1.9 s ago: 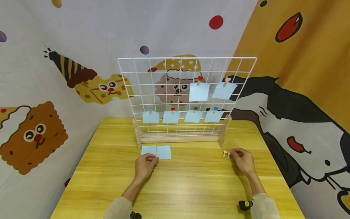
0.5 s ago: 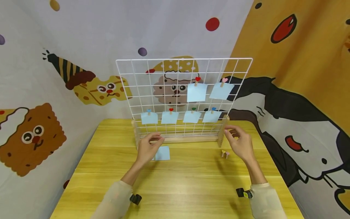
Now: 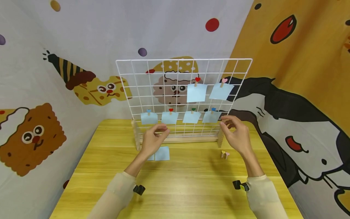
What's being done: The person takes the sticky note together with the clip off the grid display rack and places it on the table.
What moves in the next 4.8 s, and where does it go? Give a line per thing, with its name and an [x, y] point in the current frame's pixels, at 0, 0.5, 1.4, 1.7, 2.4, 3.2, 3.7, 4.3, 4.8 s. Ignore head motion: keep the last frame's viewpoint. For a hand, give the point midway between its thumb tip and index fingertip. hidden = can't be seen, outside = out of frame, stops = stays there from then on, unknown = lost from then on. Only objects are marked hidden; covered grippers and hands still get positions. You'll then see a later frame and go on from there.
left hand: [169, 129] [175, 119] [184, 107] [186, 104] [189, 100] stops
right hand: [222, 121] [217, 109] [209, 95] [206, 91] [201, 83] stops

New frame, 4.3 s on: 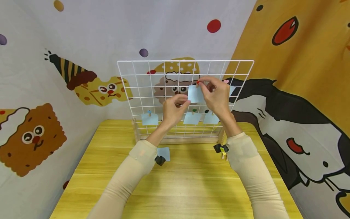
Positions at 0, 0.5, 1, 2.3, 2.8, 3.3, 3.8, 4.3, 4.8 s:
light blue sticky note: [196, 94] [196, 94] [196, 97] [190, 111] [184, 119] [180, 128] [177, 136] [177, 146] [178, 151]
red heart wooden clip: [198, 83] [198, 83] [199, 81] [206, 99] [210, 110] [211, 122] [213, 131] [219, 141] [225, 150]
left hand: [190, 99] [190, 99] [189, 102] [183, 117] [178, 125] [175, 134] [172, 143] [172, 152] [173, 157]
right hand: [200, 81] [201, 81] [202, 80] [209, 98] [212, 110] [213, 122] [216, 131] [221, 141] [228, 150]

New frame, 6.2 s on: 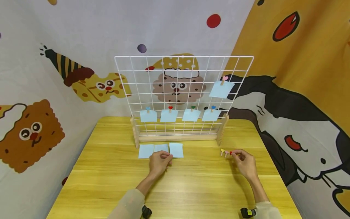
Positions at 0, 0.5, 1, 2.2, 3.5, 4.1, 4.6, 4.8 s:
left hand: [173, 157] [173, 157] [173, 158] [173, 157] [172, 156] [172, 154] [174, 152] [177, 150]
right hand: [234, 154] [234, 154] [234, 154] [233, 153] [235, 152] [233, 148] [231, 143] [231, 140]

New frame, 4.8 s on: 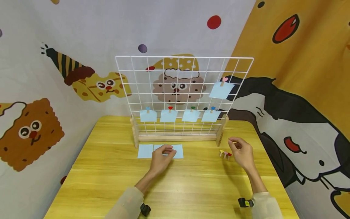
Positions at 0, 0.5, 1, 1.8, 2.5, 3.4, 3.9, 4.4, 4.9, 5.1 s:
left hand: [176, 150] [180, 145] [185, 140] [194, 126] [204, 114] [210, 101] [213, 98] stops
right hand: [230, 141] [230, 136] [230, 129] [233, 115] [232, 104] [232, 84] [228, 80] stops

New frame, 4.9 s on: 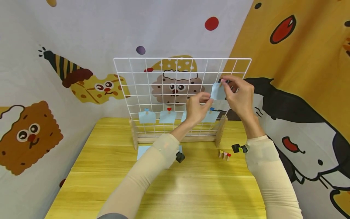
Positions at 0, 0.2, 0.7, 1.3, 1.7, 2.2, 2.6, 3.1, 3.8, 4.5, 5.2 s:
light blue sticky note: [218, 92] [218, 92] [219, 92] [219, 93] [219, 95] [217, 100] [209, 105] [202, 112] [196, 124] [192, 137] [189, 146]
pink heart wooden clip: [222, 82] [222, 82] [222, 83] [222, 83] [224, 82] [227, 85] [228, 93] [225, 105] [225, 122] [228, 136] [230, 149]
left hand: [213, 97] [213, 97] [213, 97] [212, 98] [211, 100] [209, 106] [201, 111] [195, 119] [190, 131] [187, 144] [186, 153]
right hand: [224, 80] [224, 79] [225, 80] [225, 79] [228, 78] [231, 83] [233, 93] [230, 106] [229, 122] [231, 137] [234, 149]

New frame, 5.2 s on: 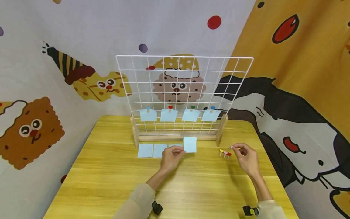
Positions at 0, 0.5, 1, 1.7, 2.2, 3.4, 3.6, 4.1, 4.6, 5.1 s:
pink heart wooden clip: [231, 148] [233, 152] [233, 155] stops
right hand: [234, 148] [236, 153] [235, 155] [235, 156] [236, 156] [236, 155] [236, 155] [238, 155] [237, 152] [232, 145]

